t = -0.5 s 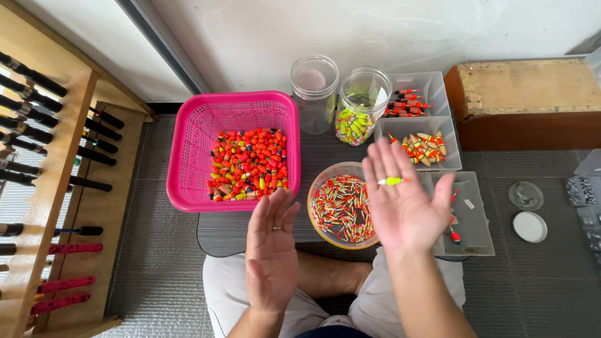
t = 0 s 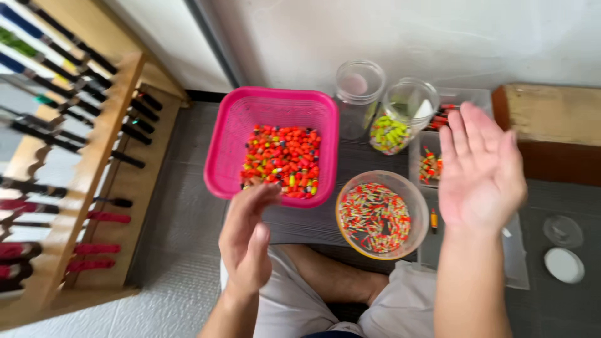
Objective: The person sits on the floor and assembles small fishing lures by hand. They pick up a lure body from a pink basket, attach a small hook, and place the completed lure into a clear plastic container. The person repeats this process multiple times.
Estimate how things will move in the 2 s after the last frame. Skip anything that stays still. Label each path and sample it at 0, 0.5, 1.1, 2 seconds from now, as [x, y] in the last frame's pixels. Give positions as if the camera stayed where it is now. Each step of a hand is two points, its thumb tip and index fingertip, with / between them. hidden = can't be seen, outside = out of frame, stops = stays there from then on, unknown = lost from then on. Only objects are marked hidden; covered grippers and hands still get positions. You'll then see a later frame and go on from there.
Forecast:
left hand: [262, 229]/[267, 188] [252, 150]/[257, 158] [261, 173]/[262, 162] [293, 166]/[298, 155]
right hand: [515, 135]/[478, 112] [371, 245]/[374, 220] [384, 231]/[380, 228] [366, 220]/[365, 222]

